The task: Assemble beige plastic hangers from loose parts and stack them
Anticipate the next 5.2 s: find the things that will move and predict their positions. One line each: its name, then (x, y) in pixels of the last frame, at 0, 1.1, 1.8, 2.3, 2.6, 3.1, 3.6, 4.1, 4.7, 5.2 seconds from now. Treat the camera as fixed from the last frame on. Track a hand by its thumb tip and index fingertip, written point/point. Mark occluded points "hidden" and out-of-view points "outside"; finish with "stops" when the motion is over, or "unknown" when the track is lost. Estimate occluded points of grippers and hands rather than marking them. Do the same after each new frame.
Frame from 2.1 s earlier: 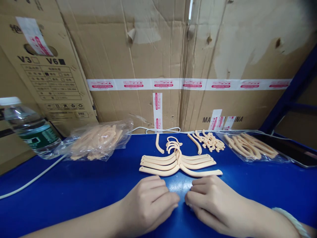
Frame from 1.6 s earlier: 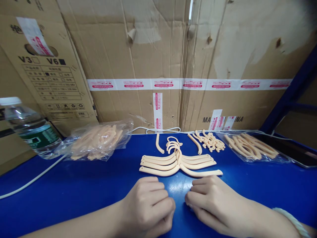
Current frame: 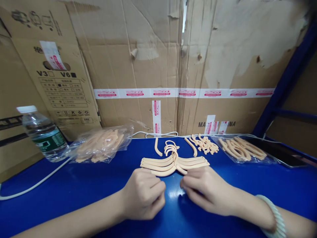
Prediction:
beige curved hanger arm: (157, 147) (157, 151) (156, 146) (160, 161) (157, 174) (157, 185) (159, 186) (158, 175) (155, 174) (154, 175)
beige hanger hook: (170, 141) (174, 133) (191, 149) (194, 157) (190, 161) (186, 164) (189, 165) (188, 168) (181, 164) (187, 169)
left hand: (162, 187)/(158, 198) (154, 149)/(155, 143) (158, 146)/(155, 141) (168, 163)/(165, 161) (168, 177)/(163, 177) (168, 186)/(165, 191) (170, 187)/(166, 193) (169, 180)/(164, 175) (176, 185)/(168, 180) (175, 186)/(166, 178)
right hand: (187, 186)/(187, 194) (174, 139)/(175, 138) (178, 164)/(181, 163) (181, 175)/(181, 174) (181, 179)/(180, 181) (180, 183)/(183, 186) (179, 185)/(184, 185) (177, 185)/(183, 186) (193, 147)/(190, 147) (195, 149)/(192, 153)

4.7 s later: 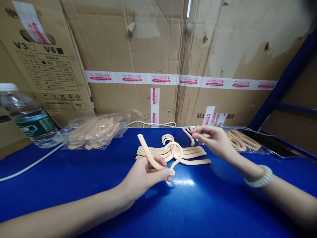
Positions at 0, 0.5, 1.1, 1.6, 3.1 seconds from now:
beige curved hanger arm: (152, 159) (151, 160) (146, 161) (142, 162) (144, 163)
beige hanger hook: (179, 150) (186, 155) (173, 149) (164, 148) hidden
beige curved hanger arm: (190, 136) (188, 134) (190, 135) (181, 135) (192, 168)
left hand: (173, 171)/(165, 166) (172, 172)/(163, 165) (170, 171)/(157, 167) (170, 172)/(167, 164) (174, 177)/(166, 175)
right hand: (192, 135)/(188, 136) (193, 138)/(189, 143) (196, 141)/(192, 144) (191, 144)/(183, 141) (169, 184)/(173, 180)

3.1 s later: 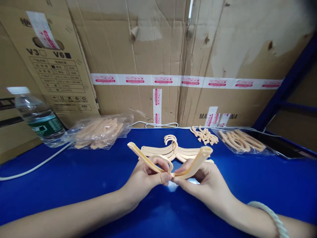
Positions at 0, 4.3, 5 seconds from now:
beige curved hanger arm: (148, 162) (152, 134) (152, 134)
beige curved hanger arm: (194, 167) (181, 134) (181, 134)
left hand: (177, 176)/(169, 173) (161, 155)/(164, 146) (159, 153)/(162, 145)

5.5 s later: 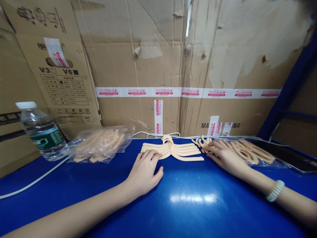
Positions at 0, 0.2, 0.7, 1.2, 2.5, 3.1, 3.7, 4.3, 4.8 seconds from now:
beige plastic hanger: (171, 153) (170, 153) (170, 155) (169, 148) (169, 155) (169, 153) (168, 151) (168, 150) (166, 166)
small beige hanger end hook: hidden hidden hidden (205, 150) (210, 152) (213, 148) (218, 148) (221, 145) (219, 164)
left hand: (160, 166)/(163, 157) (158, 165)/(162, 157) (158, 162)/(163, 163) (157, 158)/(163, 156) (158, 159)/(163, 160) (159, 160)/(164, 159) (159, 159)/(164, 158) (160, 159)/(166, 154) (153, 169)/(157, 169)
right hand: (207, 153)/(202, 149) (207, 152)/(202, 149) (214, 144)/(210, 143) (205, 152)/(202, 150) (202, 157)/(202, 162) (203, 155)/(208, 161) (205, 156)/(210, 160) (208, 150)/(207, 149) (222, 163)/(222, 163)

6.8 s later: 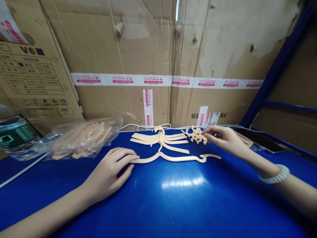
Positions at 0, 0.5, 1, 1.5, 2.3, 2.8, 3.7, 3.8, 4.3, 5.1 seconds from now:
small beige hanger end hook: hidden hidden hidden hidden hidden hidden (207, 130) (206, 131) (206, 132) (200, 139)
left hand: (131, 164)/(140, 159) (131, 163)/(138, 162) (130, 160)/(136, 159) (134, 156)/(139, 144) (136, 156)/(143, 154) (136, 157)/(143, 154) stops
right hand: (203, 134)/(202, 137) (191, 156)/(182, 152) (191, 155)/(181, 153) (202, 140)/(194, 139) (200, 137)/(195, 135) (201, 139)/(194, 138) (209, 126)/(205, 125) (209, 127)/(204, 127) (195, 140)/(196, 141) (192, 148)/(194, 151)

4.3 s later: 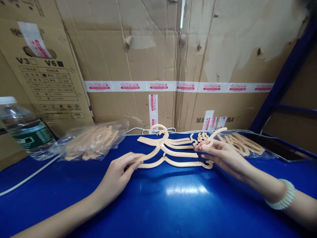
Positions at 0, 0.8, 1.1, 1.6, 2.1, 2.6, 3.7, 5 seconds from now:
beige plastic hanger: (161, 145) (164, 150) (160, 147) (162, 151) (164, 152) (163, 149) (162, 157) (165, 160)
small beige hanger end hook: (212, 137) (206, 144) (207, 142) (206, 144) (206, 144) (214, 141) (210, 161) (213, 163)
left hand: (141, 160)/(147, 158) (141, 161)/(147, 160) (140, 160)/(146, 158) (140, 160)/(147, 159) (141, 161)/(147, 160) (141, 162)/(147, 161) (135, 163)/(138, 166) (140, 171)/(146, 169)
right hand: (201, 145)/(201, 146) (198, 154)/(200, 157) (198, 153)/(200, 156) (198, 153)/(200, 155) (198, 152)/(200, 157) (202, 149)/(205, 154) (212, 160)/(211, 160) (209, 172)/(208, 167)

